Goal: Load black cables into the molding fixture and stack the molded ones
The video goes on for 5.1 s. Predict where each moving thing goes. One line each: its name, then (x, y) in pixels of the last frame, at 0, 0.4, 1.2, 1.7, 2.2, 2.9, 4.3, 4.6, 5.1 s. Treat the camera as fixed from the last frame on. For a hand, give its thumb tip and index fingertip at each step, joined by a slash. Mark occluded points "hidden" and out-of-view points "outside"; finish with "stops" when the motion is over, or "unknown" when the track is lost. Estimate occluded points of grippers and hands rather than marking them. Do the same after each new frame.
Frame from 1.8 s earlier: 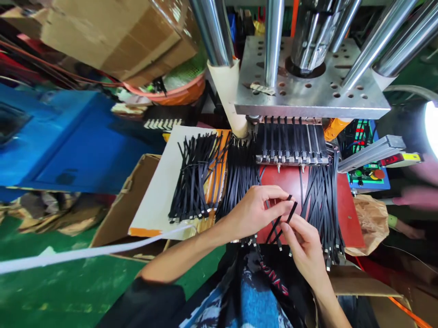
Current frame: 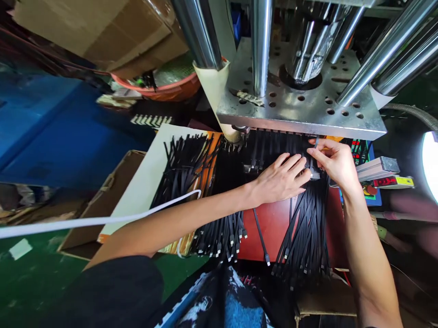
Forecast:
left hand: (302, 186)/(305, 172) (303, 190)/(309, 170) (309, 147)/(306, 134) (310, 140)/(308, 133) (302, 132)/(308, 129) (283, 194)/(303, 174) (225, 250)/(227, 258) (202, 312)/(221, 282) (197, 249)/(205, 239)
right hand: (305, 150)/(306, 147) (306, 151)/(305, 144) (312, 142)/(306, 132) (324, 150)/(314, 136) unknown

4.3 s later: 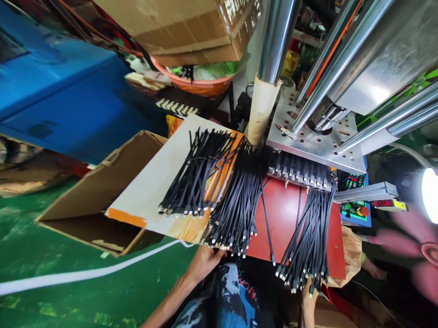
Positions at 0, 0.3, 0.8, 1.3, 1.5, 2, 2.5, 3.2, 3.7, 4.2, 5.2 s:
flat black cable: (299, 208) (299, 208) (299, 208) (299, 208) (299, 208) (299, 211) (298, 217) (279, 220) (279, 223) (279, 224) (279, 228)
left hand: (228, 245)/(226, 255) (210, 299)/(225, 274) (216, 235)/(222, 228) (216, 219)/(225, 212) (208, 212)/(215, 207) (236, 219)/(243, 218) (270, 215)/(267, 216) (270, 229)/(269, 233) (226, 206)/(232, 201) (200, 213)/(202, 208) (197, 214)/(203, 210)
right hand: (301, 271)/(295, 264) (353, 286)/(355, 293) (336, 193)/(326, 177) (331, 202)/(328, 188) (280, 226)/(283, 230) (279, 226)/(285, 229) (295, 234)/(293, 242) (281, 233)/(280, 244) (339, 237)/(339, 241) (274, 239)/(276, 249) (340, 230)/(338, 238)

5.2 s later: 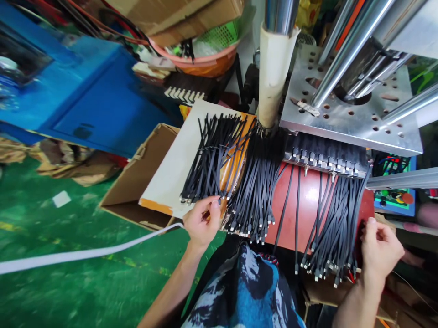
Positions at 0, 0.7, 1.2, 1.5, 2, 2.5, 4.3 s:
row of black cables: (324, 153) (324, 153) (324, 153) (324, 153) (324, 153) (324, 153) (317, 273)
left hand: (212, 204)/(218, 199) (211, 205)/(217, 200) (215, 203)/(216, 200) (214, 204)/(215, 200) (213, 204)/(216, 199) (213, 204)/(218, 198) (314, 315)/(304, 323)
right hand: (370, 221)/(367, 228) (369, 221)/(367, 226) (314, 224)/(318, 233) (317, 223)/(320, 230) (347, 225)/(349, 229) (366, 209)/(369, 199) unknown

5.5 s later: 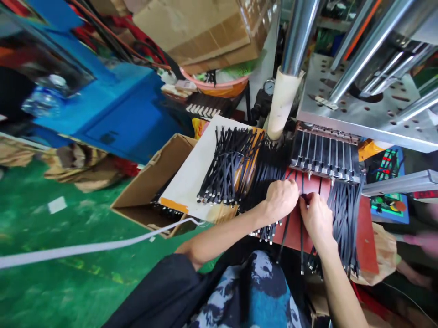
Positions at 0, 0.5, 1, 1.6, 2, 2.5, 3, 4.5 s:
flat black cable: (288, 217) (291, 216) (304, 213) (300, 213) (295, 180) (301, 146) (300, 142) (297, 150)
flat black cable: (302, 221) (314, 217) (311, 214) (307, 213) (301, 181) (309, 145) (311, 143) (305, 152)
left hand: (296, 191)/(293, 189) (303, 202)/(304, 199) (322, 206)/(314, 213) (316, 202)/(307, 215) (307, 159)/(309, 166) (296, 151)/(303, 142) (294, 174)/(304, 163) (307, 127)/(306, 129)
right hand: (304, 200)/(307, 201) (314, 211)/(314, 209) (307, 217)/(307, 224) (301, 215)/(302, 224) (287, 217)/(290, 229) (304, 139)/(306, 150) (304, 142)/(306, 142) (318, 140)/(310, 128)

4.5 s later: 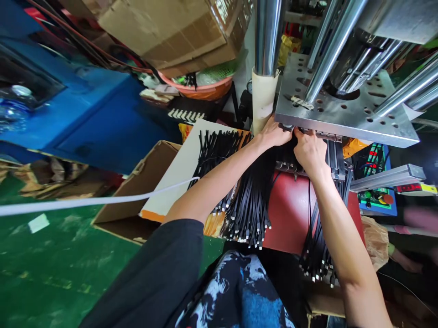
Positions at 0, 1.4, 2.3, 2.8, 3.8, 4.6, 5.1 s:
pair of flat black cables: hidden (301, 218) (294, 223) (300, 164) (305, 152) (306, 153) (304, 148)
left hand: (291, 126)/(291, 127) (292, 242)/(287, 245) (308, 206)/(307, 207) (295, 135)/(296, 132) (298, 181)/(306, 166) (297, 146)/(297, 144) (258, 190)/(255, 197)
right hand: (302, 139)/(295, 127) (296, 227)/(294, 238) (292, 215)/(292, 227) (308, 175)/(314, 186) (306, 148)/(307, 142) (316, 148)/(312, 140) (324, 216)/(326, 225)

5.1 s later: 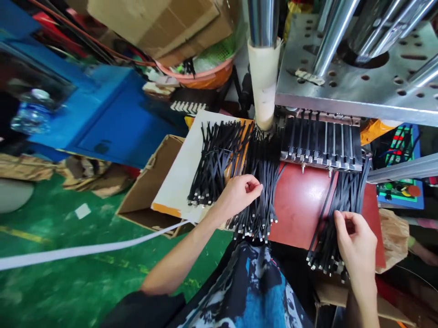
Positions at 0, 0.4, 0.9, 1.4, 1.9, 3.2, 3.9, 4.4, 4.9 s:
pair of flat black cables: hidden (288, 224) (314, 222) (307, 220) (316, 224) (319, 176) (329, 142) (332, 142) (328, 143)
left hand: (262, 184)/(258, 191) (297, 216)/(294, 218) (303, 253)/(292, 263) (321, 200)/(320, 201) (328, 212)/(324, 206) (314, 134)/(311, 135) (317, 168)/(325, 158) (328, 172)/(334, 149) (332, 122)/(329, 116)
right hand: (335, 212)/(337, 220) (341, 215)/(340, 223) (310, 222)/(310, 233) (301, 227)/(291, 226) (309, 218)/(307, 215) unknown

